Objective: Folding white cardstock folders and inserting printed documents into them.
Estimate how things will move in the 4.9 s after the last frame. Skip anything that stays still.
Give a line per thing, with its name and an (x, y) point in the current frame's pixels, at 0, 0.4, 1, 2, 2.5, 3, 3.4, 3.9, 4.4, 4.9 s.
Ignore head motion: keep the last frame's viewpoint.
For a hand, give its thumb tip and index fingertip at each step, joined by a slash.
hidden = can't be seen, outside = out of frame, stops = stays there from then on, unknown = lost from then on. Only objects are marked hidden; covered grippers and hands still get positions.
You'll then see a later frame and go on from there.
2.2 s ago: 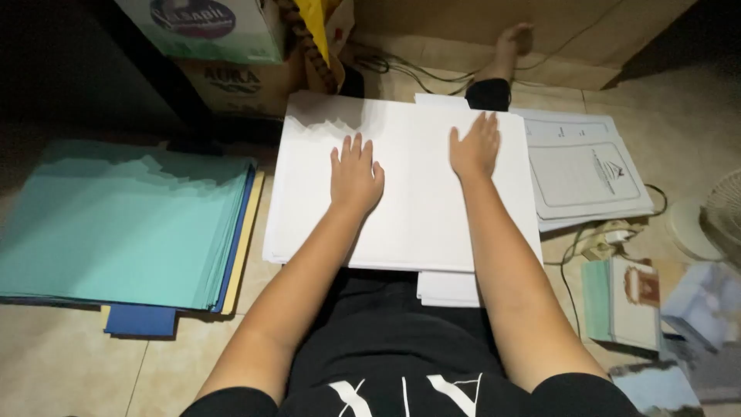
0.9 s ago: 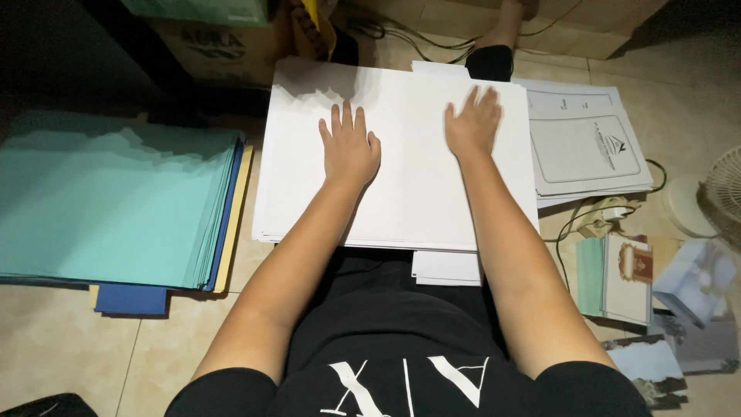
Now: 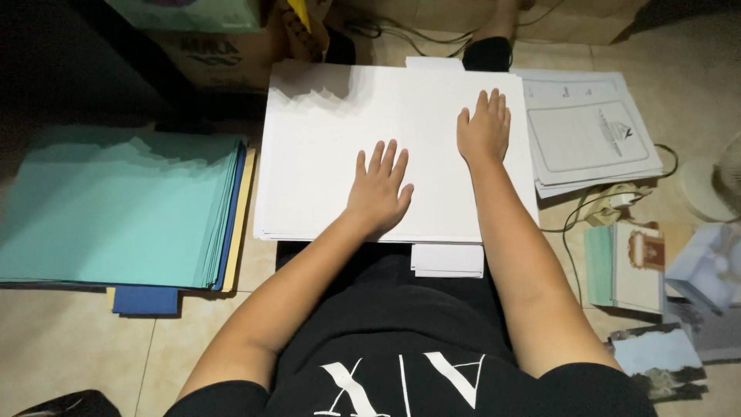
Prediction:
left hand: (410, 185)/(403, 155) (408, 124)/(394, 100) (407, 127)/(396, 100) (379, 118)/(375, 97) (383, 126)/(378, 106) (431, 187)/(420, 154) (418, 101)/(402, 73) (362, 61)/(351, 79) (352, 101)/(347, 100) (407, 121)/(406, 99)
right hand: (465, 111)/(485, 96) (462, 116)/(481, 99) (459, 120)/(478, 101) (380, 126)/(390, 97) (467, 101)/(501, 85) (475, 116)/(507, 104) (483, 118)/(518, 101) (477, 117)/(510, 99) stops

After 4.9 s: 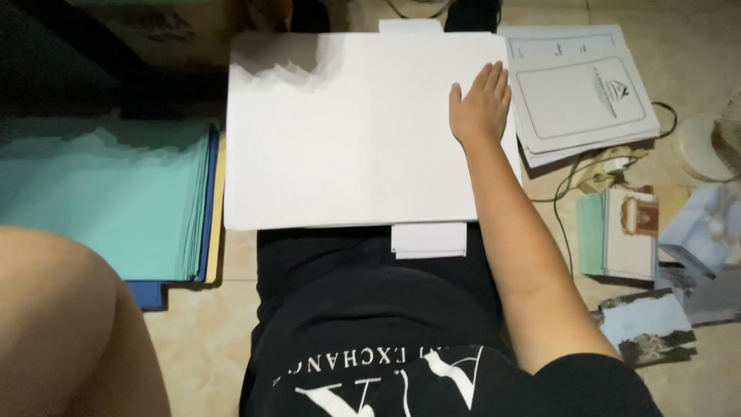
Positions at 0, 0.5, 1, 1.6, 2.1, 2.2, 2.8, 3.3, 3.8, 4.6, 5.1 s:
left hand: (364, 98)/(360, 73) (416, 113)/(421, 56) (390, 121)/(379, 89) (389, 91)/(376, 59) (378, 99)/(369, 72) (372, 104)/(367, 79) (354, 99)/(353, 69) (354, 100)/(357, 76) (348, 88)/(357, 75) (344, 92)/(347, 76) (346, 90)/(346, 71)
right hand: (458, 87)/(493, 67) (456, 91)/(489, 71) (459, 92)/(494, 71) (461, 90)/(495, 70) (451, 89)/(485, 72) (442, 94)/(473, 72) (354, 60)/(363, 31) (365, 217)/(372, 153) (365, 137)/(355, 124) (369, 93)/(363, 66) (434, 51)/(456, 29)

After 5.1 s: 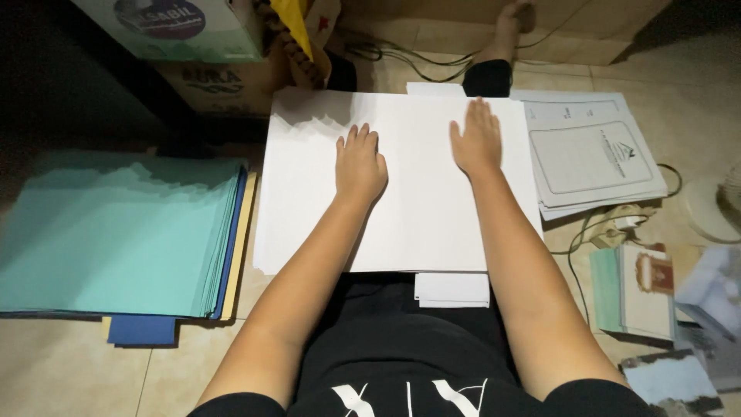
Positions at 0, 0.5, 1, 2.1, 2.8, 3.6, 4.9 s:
left hand: (373, 153)/(374, 136) (419, 204)/(417, 175) (410, 128)/(402, 107) (377, 160)/(377, 140) (433, 190)/(428, 163) (414, 178)/(402, 150) (415, 166)/(404, 142)
right hand: (453, 122)/(472, 104) (475, 143)/(498, 131) (478, 143)/(502, 129) (429, 126)/(444, 104) (479, 147)/(501, 131) (480, 153)/(499, 136) (555, 212)/(549, 214)

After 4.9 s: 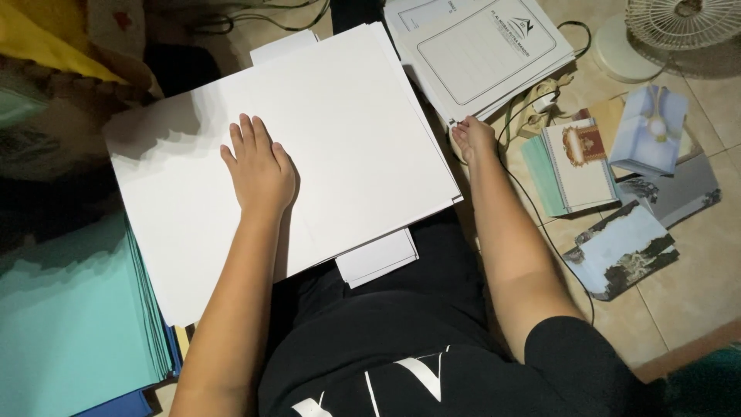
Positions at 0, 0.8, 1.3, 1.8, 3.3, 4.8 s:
white cardstock folder with printed logo cover: (489, 52) (486, 57) (384, 33) (362, 126) (349, 133) (265, 172)
left hand: (275, 145)/(256, 121) (278, 148)/(261, 122) (275, 154)/(270, 129) (282, 156)/(268, 129) (298, 168)/(277, 131) (232, 159)/(185, 129)
right hand: (467, 116)/(465, 120) (482, 108)/(491, 106) (460, 123)/(458, 97) (449, 165)/(443, 126) (434, 139)/(436, 120) (295, 227)/(284, 182)

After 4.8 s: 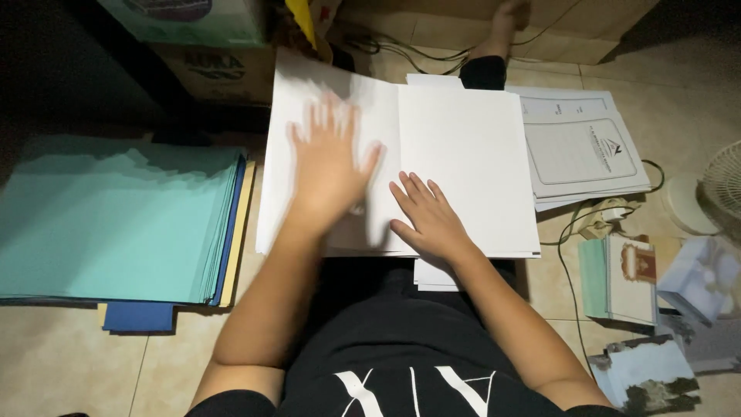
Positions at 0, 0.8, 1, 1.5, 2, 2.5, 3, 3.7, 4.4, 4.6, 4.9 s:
left hand: (382, 148)/(354, 111) (382, 149)/(386, 126) (380, 148)/(383, 125) (380, 146)/(381, 126) (376, 146)/(375, 124) stops
right hand: (388, 226)/(391, 186) (394, 165)/(398, 137) (389, 180)/(395, 149) (387, 128)/(397, 103) (382, 144)/(391, 120) (384, 138)/(396, 108) (384, 129)/(396, 99) (380, 135)/(394, 111) (382, 130)/(395, 99) stops

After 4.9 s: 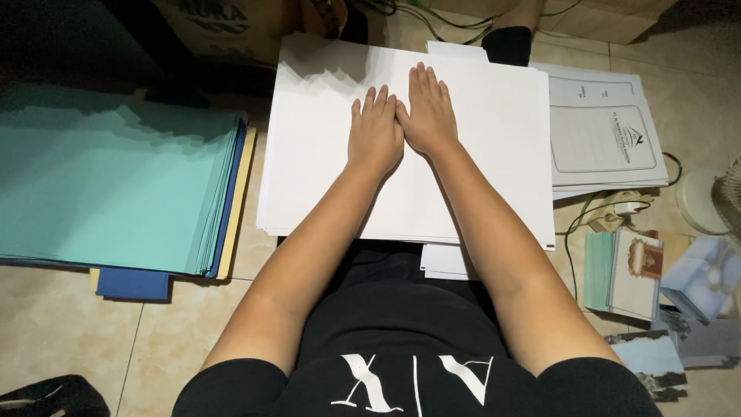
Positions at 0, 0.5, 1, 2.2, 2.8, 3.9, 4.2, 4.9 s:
left hand: (396, 118)/(391, 99) (397, 117)/(392, 98) (395, 123)/(393, 98) (426, 172)/(426, 140) (420, 110)/(410, 77) (402, 143)/(403, 114) (413, 141)/(408, 114) (431, 92)/(413, 62)
right hand: (399, 103)/(417, 70) (400, 104)/(418, 71) (403, 98)/(419, 70) (497, 115)/(518, 99) (492, 117)/(518, 98) (487, 84)/(504, 64) (493, 123)/(514, 106) (489, 128)/(510, 111)

